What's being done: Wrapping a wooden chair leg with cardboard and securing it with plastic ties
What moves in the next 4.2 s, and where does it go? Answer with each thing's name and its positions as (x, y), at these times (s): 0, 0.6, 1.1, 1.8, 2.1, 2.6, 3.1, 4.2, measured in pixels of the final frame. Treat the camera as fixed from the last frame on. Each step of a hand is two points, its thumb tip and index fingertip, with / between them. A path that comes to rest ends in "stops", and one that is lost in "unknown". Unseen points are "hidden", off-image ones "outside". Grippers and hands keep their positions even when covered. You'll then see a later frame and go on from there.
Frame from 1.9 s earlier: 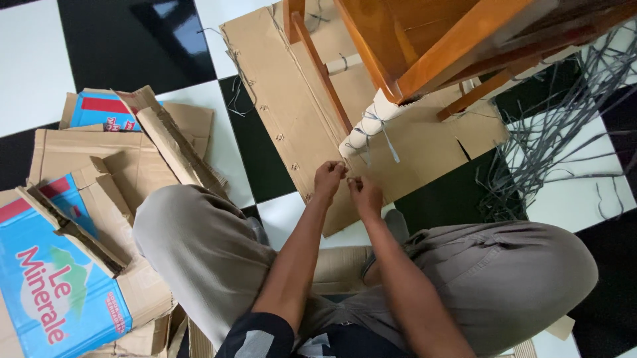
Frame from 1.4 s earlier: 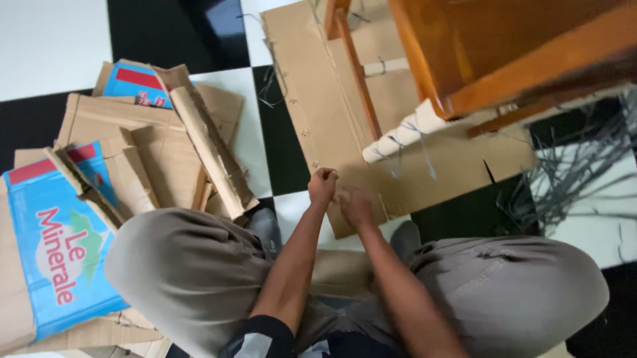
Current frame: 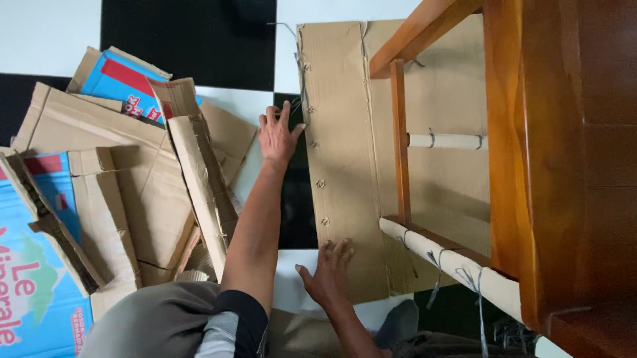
long gray plastic tie: (301, 87) (310, 118) (347, 192) stops
thin gray plastic tie: (289, 28) (289, 28) (289, 28) (289, 28) (326, 112) (378, 233) (393, 270) (419, 250)
left hand: (300, 127)/(286, 103) (307, 163)/(304, 161) (314, 171)/(309, 172) (310, 135)/(304, 116) (325, 169)/(326, 162) (363, 253)/(358, 243) (367, 266)/(367, 254) (405, 231)/(407, 226)
right hand: (298, 265)/(328, 242) (296, 267)/(327, 242) (315, 274)/(334, 267) (302, 268)/(329, 254) (316, 261)/(334, 248) (380, 235)/(376, 233) (422, 250)/(416, 250) (446, 250)/(440, 237)

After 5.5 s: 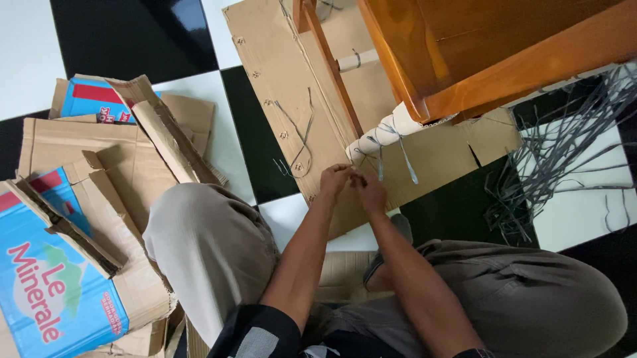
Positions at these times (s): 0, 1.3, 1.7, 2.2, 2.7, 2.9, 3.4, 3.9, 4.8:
left hand: (354, 171)/(352, 169) (347, 175)/(348, 168) (348, 171)/(347, 169) (351, 163)/(348, 166) (351, 163)/(351, 165) (352, 170)/(352, 167) (353, 172)/(354, 167) (347, 167)/(347, 164) (343, 160)/(343, 158)
right hand: (355, 177)/(359, 177) (356, 167)/(358, 168) (359, 171)/(353, 167) (357, 166)/(354, 164) (356, 166)/(357, 165) (354, 169)/(365, 165) (355, 171)/(353, 167) (361, 167)/(362, 167) (368, 167)/(369, 165)

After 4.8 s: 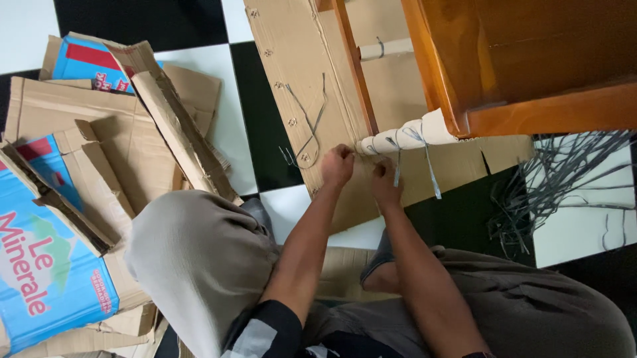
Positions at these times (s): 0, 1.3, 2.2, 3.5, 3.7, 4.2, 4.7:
left hand: (351, 156)/(351, 154) (356, 171)/(358, 166) (358, 161)/(359, 158) (359, 159)/(360, 161) (360, 159)/(360, 160) (359, 157)/(357, 157) (359, 158)/(359, 154)
right hand: (376, 166)/(377, 164) (363, 159)/(373, 162) (367, 162)/(363, 155) stops

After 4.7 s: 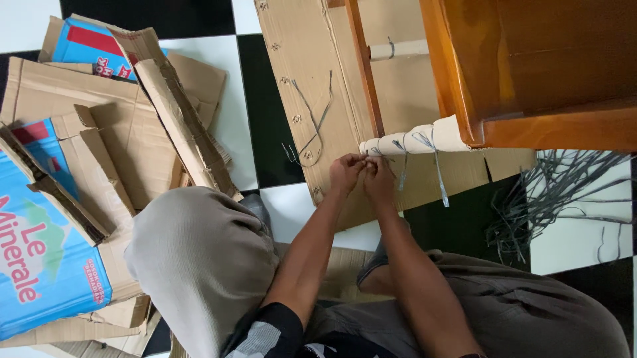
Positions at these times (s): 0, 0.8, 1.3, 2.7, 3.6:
thin gray plastic tie: (364, 156) (362, 157) (365, 155) (372, 156) (404, 189)
left hand: (364, 163)/(364, 159) (358, 160)/(359, 159) (356, 153)/(357, 152) (364, 163)/(362, 164) (415, 100)/(412, 95)
right hand: (370, 165)/(367, 161) (374, 161)/(377, 159) (371, 164)/(379, 161) (385, 171)/(388, 172) (631, 193)/outside

